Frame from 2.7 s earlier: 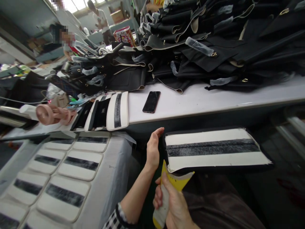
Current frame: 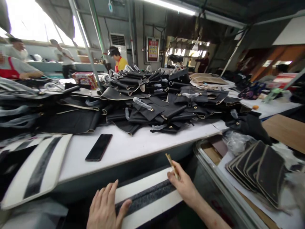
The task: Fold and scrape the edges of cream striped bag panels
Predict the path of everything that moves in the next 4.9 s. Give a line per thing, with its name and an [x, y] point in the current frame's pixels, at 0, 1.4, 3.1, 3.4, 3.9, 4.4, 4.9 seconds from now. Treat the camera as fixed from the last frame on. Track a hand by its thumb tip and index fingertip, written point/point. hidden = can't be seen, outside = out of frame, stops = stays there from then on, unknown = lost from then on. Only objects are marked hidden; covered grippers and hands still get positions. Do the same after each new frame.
yellow scraper: [173, 167] [156, 141] stops
black bag with cream striped base: [145, 198] [158, 179] [158, 179] [158, 179] [139, 199] [142, 182] [142, 182]
black base panel with four studs: [272, 173] [272, 173] [278, 174] [281, 179] [269, 135] [146, 226] [140, 200]
right hand: [167, 175]/[167, 165] [211, 198]/[216, 179] [260, 188]/[262, 181] [286, 178]/[287, 180] [284, 142]/[281, 146] [184, 196]/[175, 189] [173, 172]/[172, 165]

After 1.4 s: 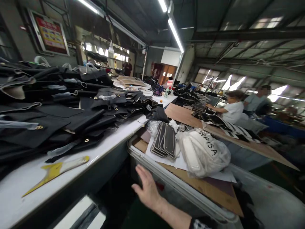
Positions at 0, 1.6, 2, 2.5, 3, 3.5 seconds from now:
black bag with cream striped base: [81, 217] [81, 217] [81, 217] outside outside outside
black base panel with four studs: [170, 140] [171, 138] [171, 141] [154, 119] hidden outside
right hand: [135, 188]/[137, 168] [167, 152]/[168, 146] [173, 139]/[174, 139] [161, 121]/[162, 123] outside [70, 207]/[82, 191]

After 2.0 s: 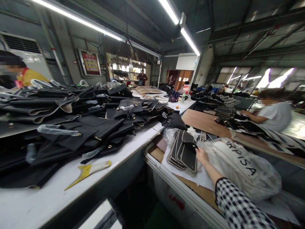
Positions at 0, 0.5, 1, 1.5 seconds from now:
black bag with cream striped base: [102, 218] outside outside outside
black base panel with four studs: [189, 151] [169, 128] outside outside
right hand: [192, 149]/[193, 150] [176, 130]/[177, 132] outside [93, 209]/[103, 194]

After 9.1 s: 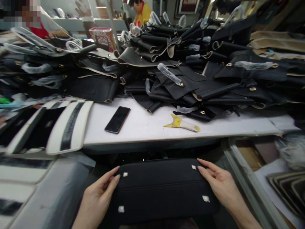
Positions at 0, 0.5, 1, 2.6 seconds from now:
black base panel with four studs: [162, 189] [165, 187] [163, 188] [168, 191]
left hand: [123, 176]/[120, 168] [119, 175]/[121, 167] [121, 178]/[121, 169] [114, 212]/[110, 204]

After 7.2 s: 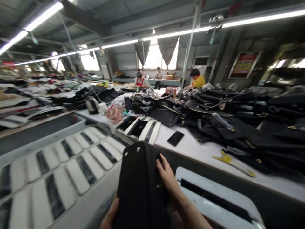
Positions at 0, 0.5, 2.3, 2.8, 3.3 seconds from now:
black bag with cream striped base: [157, 184] [161, 224] hidden hidden outside
black base panel with four studs: [137, 188] [158, 208] hidden hidden [160, 219]
left hand: [131, 180]/[134, 172] [146, 194]/[144, 182] unknown
right hand: [156, 161]/[158, 155] [168, 182]/[170, 172] unknown

